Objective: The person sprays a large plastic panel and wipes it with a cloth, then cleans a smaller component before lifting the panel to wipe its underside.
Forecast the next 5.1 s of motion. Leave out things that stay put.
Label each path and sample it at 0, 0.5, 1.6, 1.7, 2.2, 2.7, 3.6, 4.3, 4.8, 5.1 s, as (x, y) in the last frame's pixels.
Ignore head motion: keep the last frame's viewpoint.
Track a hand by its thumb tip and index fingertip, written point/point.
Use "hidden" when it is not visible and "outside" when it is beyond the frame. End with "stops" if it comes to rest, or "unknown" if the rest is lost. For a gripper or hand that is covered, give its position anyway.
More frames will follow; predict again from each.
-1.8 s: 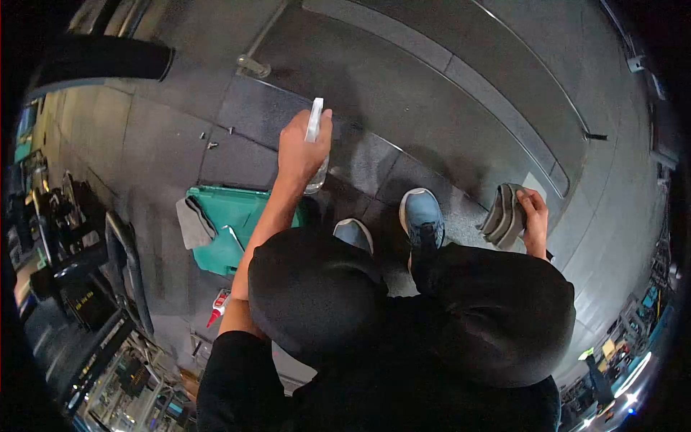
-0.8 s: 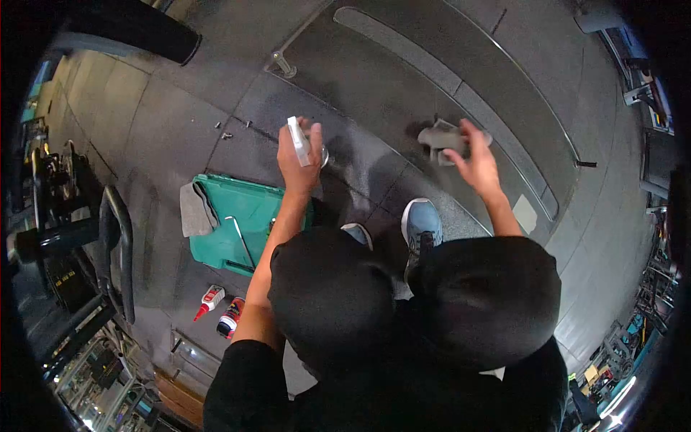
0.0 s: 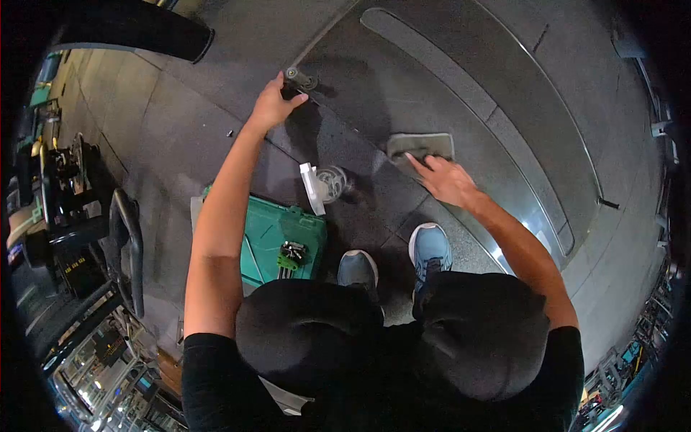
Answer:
dark grey cleaning cloth: (421, 151) (339, 85) (340, 61) (335, 61) (490, 170) (449, 116) (438, 96) (476, 118) (363, 29) (348, 53)
large clear plastic panel with metal standoffs: (475, 121) (469, 113) (459, 109) (459, 107) (465, 115) (455, 106) (467, 108) (465, 102) (455, 94) (463, 103)
right hand: (427, 184)/(411, 156) (337, 109)/(324, 88) (318, 77)/(323, 56) (316, 77)/(318, 55) (480, 181)/(490, 164) (436, 125)/(444, 106) (427, 103)/(434, 84) (465, 134)/(467, 108) (344, 40)/(344, 20) (338, 75)/(330, 52)

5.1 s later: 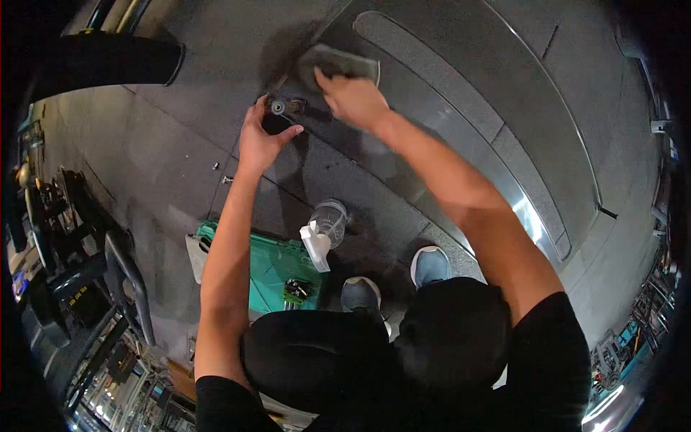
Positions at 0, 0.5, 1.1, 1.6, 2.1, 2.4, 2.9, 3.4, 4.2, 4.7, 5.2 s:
dark grey cleaning cloth: (341, 71) (513, 196) (417, 77) (322, 82) (376, 12) (376, 11) (355, 33) (335, 50) (317, 78) (401, 168) (333, 117)
right hand: (331, 98)/(319, 70) (509, 216)/(514, 194) (406, 99)/(399, 69) (310, 96)/(295, 86) (370, 17)/(370, 9) (364, 12)/(350, 5) (351, 41)/(338, 27) (325, 76)/(317, 64) (307, 90)/(296, 81) (397, 196)/(384, 170) (311, 135)/(300, 116)

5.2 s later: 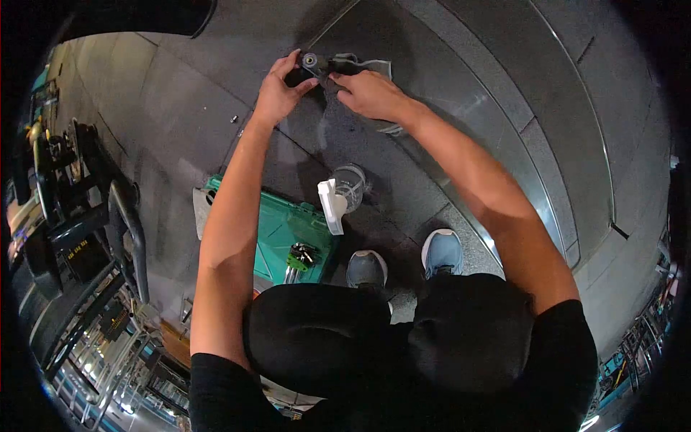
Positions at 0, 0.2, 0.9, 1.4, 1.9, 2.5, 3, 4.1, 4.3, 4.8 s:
clear spray bottle with white trigger: (343, 191) (343, 191) (343, 191) (343, 191) (343, 191) (343, 191) (343, 191) (343, 191) (343, 191) (340, 170)
dark grey cleaning cloth: (365, 80) (385, 98) (426, 137) (411, 117) (493, 210) (386, 93) (497, 148) (402, 74) (419, 88) (435, 116)
left hand: (318, 84)/(302, 51) (321, 80)/(303, 53) (319, 79)/(300, 51) (315, 78)/(297, 54) (317, 78)/(298, 53) (318, 80)/(299, 52) (313, 82)/(300, 53) (293, 125)/(284, 79) (334, 216)/(322, 153) (351, 152)/(343, 141)
right hand: (340, 95)/(330, 75) (368, 117)/(359, 94) (414, 165)/(406, 137) (395, 143)/(384, 115) (483, 233)/(485, 206) (373, 120)/(363, 89) (482, 163)/(489, 137) (386, 69)/(382, 47) (408, 85)/(403, 62) (426, 117)/(423, 92)

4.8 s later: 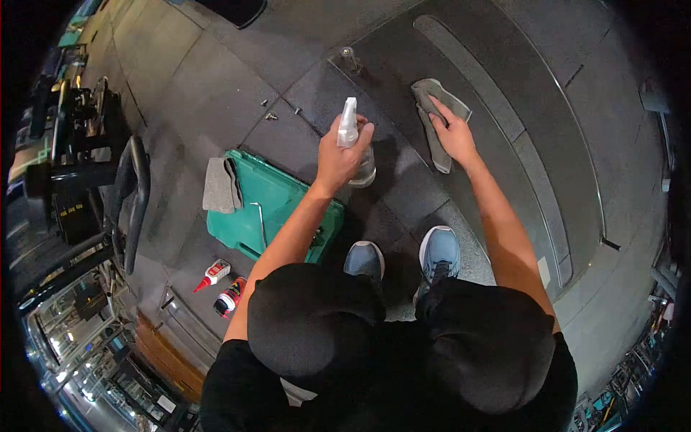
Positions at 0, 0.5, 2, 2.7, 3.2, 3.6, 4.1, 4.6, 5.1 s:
clear spray bottle with white trigger: (356, 148) (357, 139) (359, 156) (351, 178) stops
dark grey cleaning cloth: (439, 117) (438, 117) (437, 116) (371, 74) (393, 81) (387, 109) (427, 73) (345, 46) (356, 56)
left hand: (370, 128)/(363, 121) (366, 120)/(356, 120) (364, 140)/(355, 137) (308, 128)/(307, 95) (354, 81)/(355, 87) (366, 120)/(360, 116) (340, 91)/(332, 80) (329, 60)/(332, 60) (330, 63)/(335, 63)
right hand: (432, 116)/(431, 97) (431, 117)/(430, 98) (429, 117)/(426, 97) (378, 72)/(377, 48) (405, 85)/(401, 64) (398, 107)/(399, 89) (426, 80)/(428, 71) (358, 65)/(359, 42) (366, 73)/(363, 61)

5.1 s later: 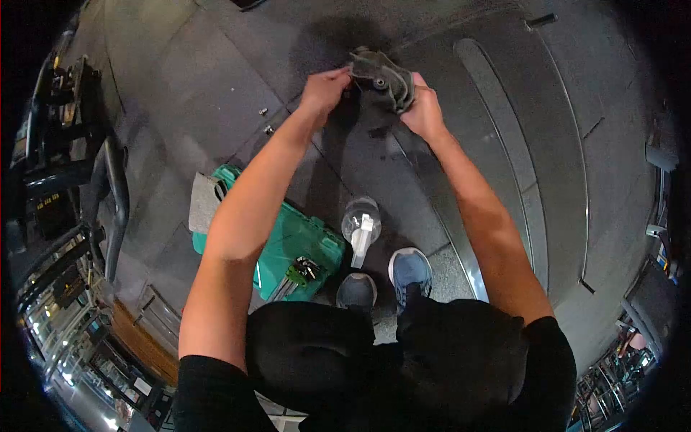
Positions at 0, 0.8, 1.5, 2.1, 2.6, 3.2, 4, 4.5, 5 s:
dark grey cleaning cloth: (384, 76) (380, 72) (380, 75) (387, 72) (408, 81) (377, 78) (404, 77) (370, 67) (415, 57)
right hand: (393, 99)/(392, 83) (396, 85)/(390, 73) (389, 88)/(386, 79) (370, 94)/(384, 80) (404, 103)/(406, 86) (379, 70)/(396, 74) (430, 95)/(421, 81) (386, 80)/(369, 75) (413, 79)/(404, 62)

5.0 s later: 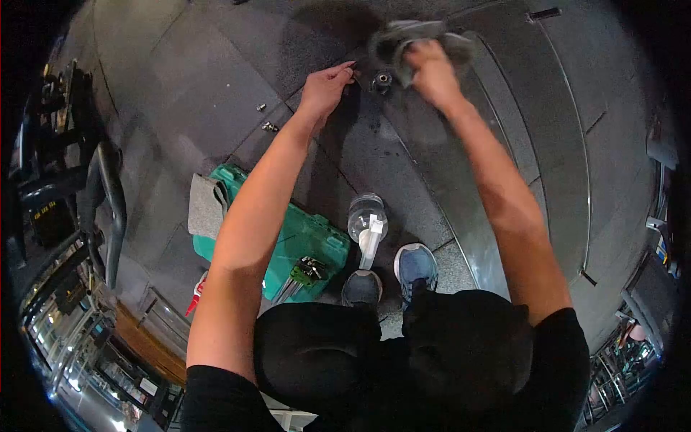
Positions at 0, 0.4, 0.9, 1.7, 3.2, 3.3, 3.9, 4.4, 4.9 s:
dark grey cleaning cloth: (419, 49) (447, 52) (417, 109) (427, 65) (475, 42) (477, 40) (458, 38) (458, 58) (527, 221)
right hand: (417, 71)/(408, 54) (451, 77)/(434, 54) (392, 141)/(393, 118) (402, 74)/(405, 56) (478, 32)/(483, 32) (474, 23)/(481, 27) (456, 36)/(459, 35) (452, 77)/(454, 61) (514, 230)/(523, 215)

